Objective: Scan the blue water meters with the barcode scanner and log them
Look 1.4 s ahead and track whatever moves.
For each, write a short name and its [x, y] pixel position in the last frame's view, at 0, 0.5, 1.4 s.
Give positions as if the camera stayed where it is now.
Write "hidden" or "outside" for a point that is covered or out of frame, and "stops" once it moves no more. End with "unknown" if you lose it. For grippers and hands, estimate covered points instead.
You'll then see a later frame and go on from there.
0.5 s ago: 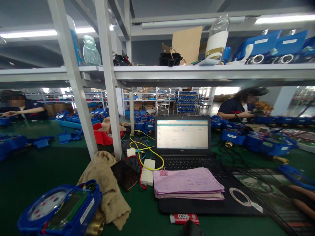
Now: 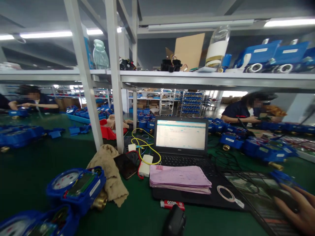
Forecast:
black handheld barcode scanner: [175, 222] outside outside

